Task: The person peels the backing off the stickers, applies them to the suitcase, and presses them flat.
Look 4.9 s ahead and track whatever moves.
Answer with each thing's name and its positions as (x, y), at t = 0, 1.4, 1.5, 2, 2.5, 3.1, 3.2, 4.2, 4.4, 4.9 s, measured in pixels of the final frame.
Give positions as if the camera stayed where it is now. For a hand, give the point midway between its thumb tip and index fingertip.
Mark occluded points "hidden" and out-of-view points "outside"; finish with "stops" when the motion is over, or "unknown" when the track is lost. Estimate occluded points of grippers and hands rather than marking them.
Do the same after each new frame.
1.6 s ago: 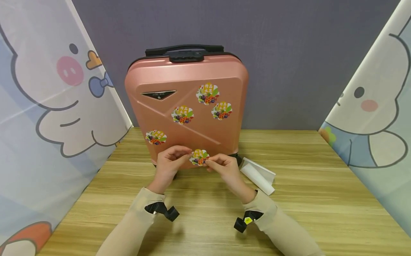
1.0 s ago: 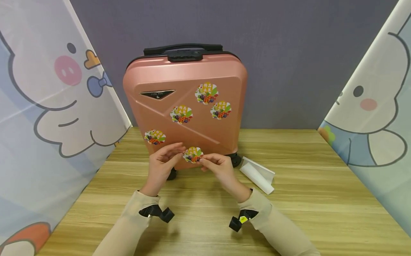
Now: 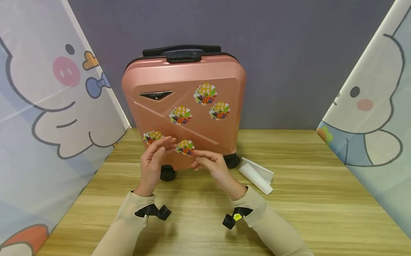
round colorful fruit sticker: (185, 147) (180, 139) stops
left hand: (165, 143) (161, 139) (162, 139) (163, 139) (159, 139) (158, 138) (158, 138) (161, 136) (163, 134) (164, 139)
right hand: (193, 156) (184, 150) (184, 150) (184, 151) (183, 154) (179, 159) (179, 159) (186, 145) (187, 142) (186, 147)

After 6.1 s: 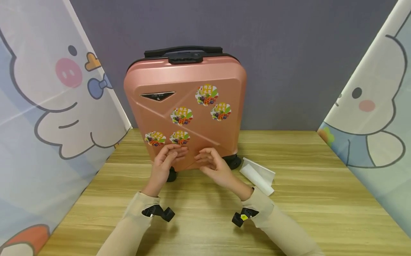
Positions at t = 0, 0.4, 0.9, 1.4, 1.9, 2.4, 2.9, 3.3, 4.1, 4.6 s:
round colorful fruit sticker: hidden hidden hidden hidden hidden hidden (262, 182) (258, 185) (250, 181) (247, 182)
curled white sticker backing paper: (258, 176) (258, 176) (258, 176) (258, 176) (258, 176) (258, 176) (254, 182) (253, 184) (243, 176) (241, 178)
left hand: (176, 150) (186, 155) (203, 161) (218, 167) (232, 170) (243, 174) (248, 173) (248, 175) (251, 176) (248, 176)
right hand: (199, 162) (209, 166) (231, 166) (256, 153) (270, 158) (271, 172) (263, 183) (263, 184) (253, 178) (253, 178)

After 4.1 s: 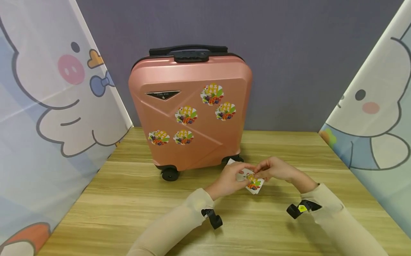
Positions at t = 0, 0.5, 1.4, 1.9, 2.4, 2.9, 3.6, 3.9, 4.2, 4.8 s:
round colorful fruit sticker: (254, 182) (250, 183) (248, 184) (248, 185) (245, 185) (245, 186) (247, 184) (248, 184) (246, 183) (244, 181)
curled white sticker backing paper: (247, 177) (245, 179) (244, 183) (243, 186) (238, 187) (239, 187) (244, 188) (245, 187) (246, 184) (249, 182)
left hand: (255, 177) (252, 177) (251, 183) (249, 183) (249, 183) (247, 183) (245, 183) (245, 184) (244, 182) (242, 178)

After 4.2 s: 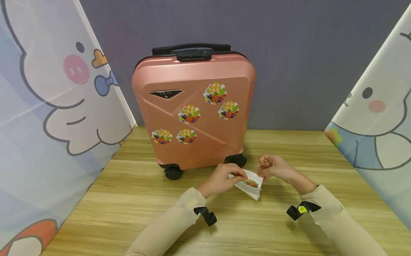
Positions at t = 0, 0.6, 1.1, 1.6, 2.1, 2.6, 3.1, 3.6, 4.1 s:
round colorful fruit sticker: (250, 183) (247, 181) (243, 178) (237, 176) (232, 172) (231, 170) (229, 170) (226, 169) (219, 167)
curled white sticker backing paper: (249, 184) (252, 182) (257, 181) (260, 178) (263, 180) stops
left hand: (247, 182) (245, 178) (242, 174) (235, 172) (229, 168) (228, 165) (227, 164) (222, 163) (213, 163)
right hand: (262, 174) (265, 173) (270, 172) (275, 170) (264, 162) (244, 173) (237, 178) (232, 176) (225, 174)

